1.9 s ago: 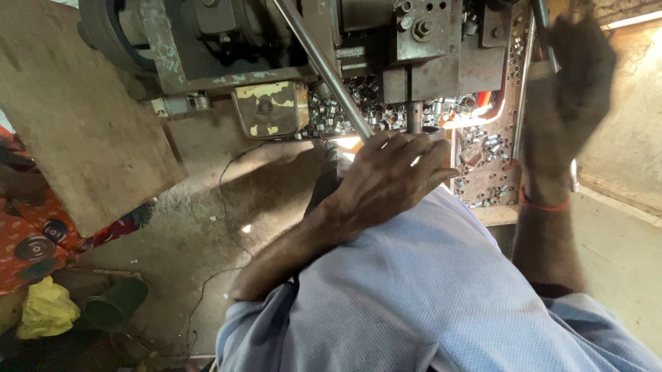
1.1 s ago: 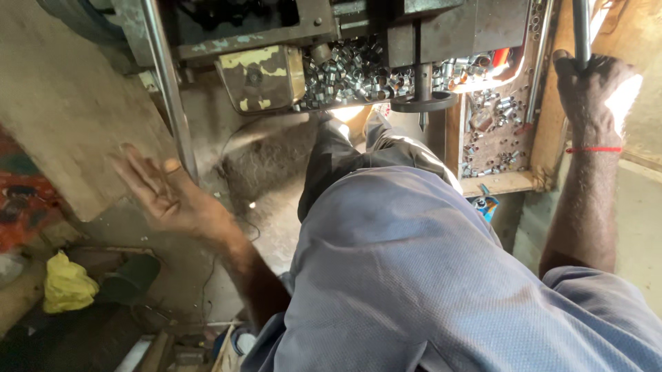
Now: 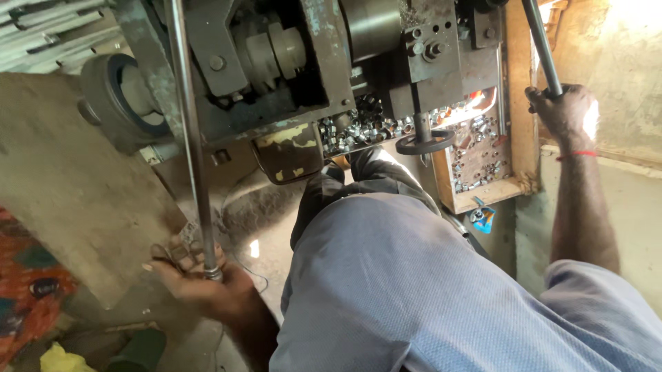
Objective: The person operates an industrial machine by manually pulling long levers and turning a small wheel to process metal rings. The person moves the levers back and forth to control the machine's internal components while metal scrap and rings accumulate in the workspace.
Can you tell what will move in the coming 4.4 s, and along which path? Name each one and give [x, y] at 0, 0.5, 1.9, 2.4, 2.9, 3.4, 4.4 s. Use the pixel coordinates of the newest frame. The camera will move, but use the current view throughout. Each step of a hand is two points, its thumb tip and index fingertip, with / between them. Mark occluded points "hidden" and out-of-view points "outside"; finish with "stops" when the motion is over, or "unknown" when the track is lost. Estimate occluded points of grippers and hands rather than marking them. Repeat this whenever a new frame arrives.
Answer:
long steel lever with red and yellow ornament: [189, 114] [158, 136] [157, 134] [159, 135] [167, 141] [172, 142] [173, 140]
steel lever with black hub: [548, 67] [531, 71] [519, 61] stops
left hand: [148, 277]/[154, 252] [132, 303]/[126, 282] [128, 293]/[125, 270] [130, 289]/[130, 265] [139, 287]/[138, 265] [143, 285]/[150, 266] [143, 287]/[155, 266]
right hand: [523, 86]/[535, 101] [514, 93]/[533, 95] [499, 72]/[517, 72] stops

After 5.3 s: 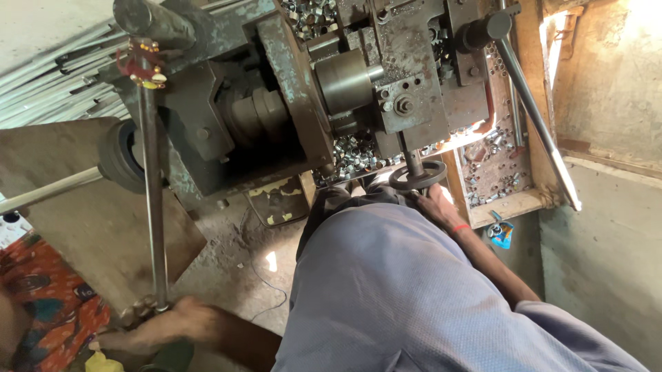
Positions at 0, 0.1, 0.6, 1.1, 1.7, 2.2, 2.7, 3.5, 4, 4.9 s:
long steel lever with red and yellow ornament: [153, 188] [153, 189] [151, 192] [154, 195] [155, 200] [157, 202] [153, 204] [152, 202] [152, 202] [151, 192]
left hand: [113, 344]/[116, 320] [129, 345]/[106, 319] [103, 345]/[95, 324] [108, 346]/[100, 326] [103, 350]/[100, 330] [103, 353]/[97, 330] [102, 355]/[101, 331] [101, 357]/[100, 335] [99, 354]/[102, 331] [107, 344]/[76, 339]
right hand: [412, 192]/[413, 167] [403, 184]/[399, 174] [376, 190]/[379, 195] [405, 177]/[400, 173] [428, 196]/[418, 201] [389, 193]/[385, 181] [412, 193]/[401, 204] [462, 171]/[432, 188] [470, 161]/[441, 189] [468, 151]/[440, 183]

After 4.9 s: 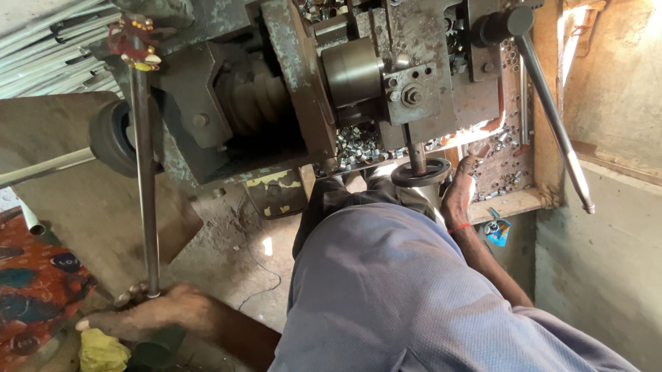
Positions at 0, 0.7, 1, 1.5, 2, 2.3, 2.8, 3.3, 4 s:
long steel lever with red and yellow ornament: [146, 174] [152, 172] [153, 172] [166, 178] [150, 174] stops
left hand: [99, 324]/[68, 318] [88, 321]/[93, 300] [92, 317]/[103, 299] [117, 320]/[125, 297] [89, 322]/[96, 302] [85, 323]/[98, 301] [83, 328]/[85, 298] [79, 333]/[86, 302] [81, 323]/[84, 295]
right hand: [473, 149]/[442, 179] [415, 169]/[419, 171] [398, 195]/[401, 194] [392, 174]/[390, 162] [425, 171]/[420, 171] [402, 179]/[401, 187] [467, 155]/[437, 183] [470, 151]/[442, 181] [397, 164]/[396, 170]

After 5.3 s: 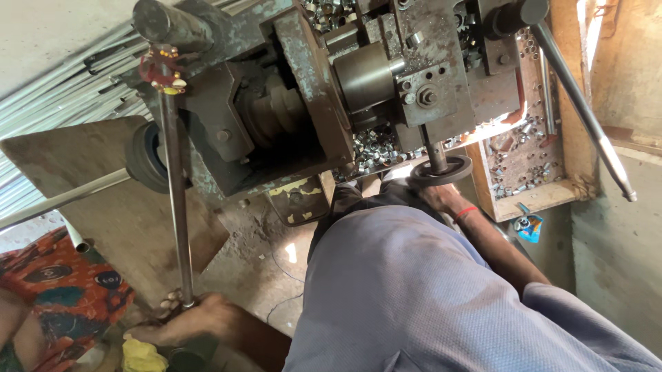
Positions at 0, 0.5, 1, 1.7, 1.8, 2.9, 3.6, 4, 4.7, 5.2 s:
long steel lever with red and yellow ornament: [177, 191] [193, 191] [182, 191] [189, 195] [179, 194] [180, 197] [179, 195] [179, 193] [181, 194] [192, 195]
left hand: [124, 333]/[127, 310] [156, 334]/[157, 316] [132, 332]/[147, 310] [143, 335]/[153, 313] [127, 336]/[132, 314] [129, 338]/[140, 314] [129, 340]/[137, 314] [133, 334]/[137, 312] [132, 336]/[149, 316] [153, 338]/[160, 312]
right hand: [405, 182]/[401, 179] [412, 179]/[405, 171] [405, 184]/[397, 178] [408, 180]/[397, 173] [401, 182]/[395, 177] [486, 156]/[457, 184] [495, 149]/[467, 182] [497, 143]/[468, 167] [447, 173]/[439, 173] [430, 176]/[429, 170]

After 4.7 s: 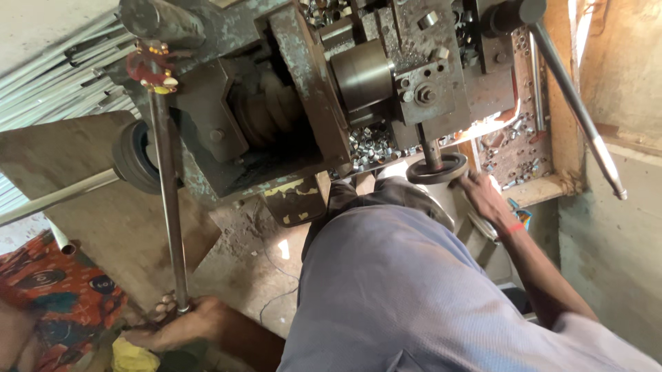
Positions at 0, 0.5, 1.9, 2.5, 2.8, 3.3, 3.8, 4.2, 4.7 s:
left hand: [123, 338]/[139, 317] [144, 339]/[151, 312] [126, 342]/[132, 312] [125, 340]/[134, 318] [128, 341]/[131, 311] [123, 343]/[130, 313] stops
right hand: [441, 170]/[432, 170] [424, 172]/[422, 167] [487, 146]/[464, 180] [406, 176]/[412, 185] [431, 187]/[420, 183] [413, 184]/[408, 182] [420, 173]/[420, 190] [486, 143]/[464, 176] [488, 142]/[462, 171]

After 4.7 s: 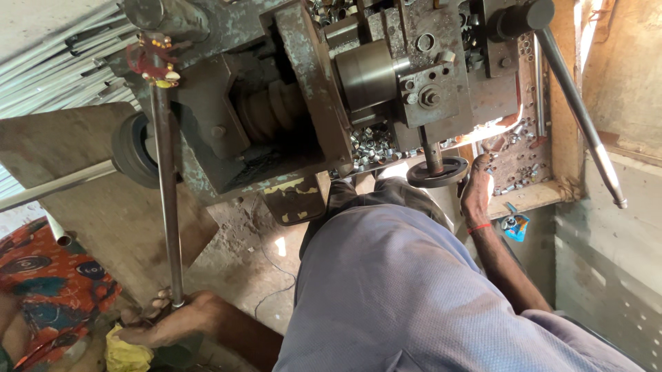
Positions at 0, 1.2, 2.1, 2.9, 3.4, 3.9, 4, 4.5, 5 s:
left hand: [114, 338]/[122, 306] [117, 332]/[121, 303] [113, 334]/[119, 303] [113, 331]/[122, 307] [134, 330]/[142, 304] [112, 335]/[121, 306] stops
right hand: [489, 145]/[462, 174] [413, 178]/[407, 172] [488, 145]/[465, 178] [415, 166]/[412, 167] [429, 175]/[434, 173] [441, 167]/[433, 163] [420, 180]/[416, 165] [490, 143]/[469, 176] [488, 150]/[464, 181]

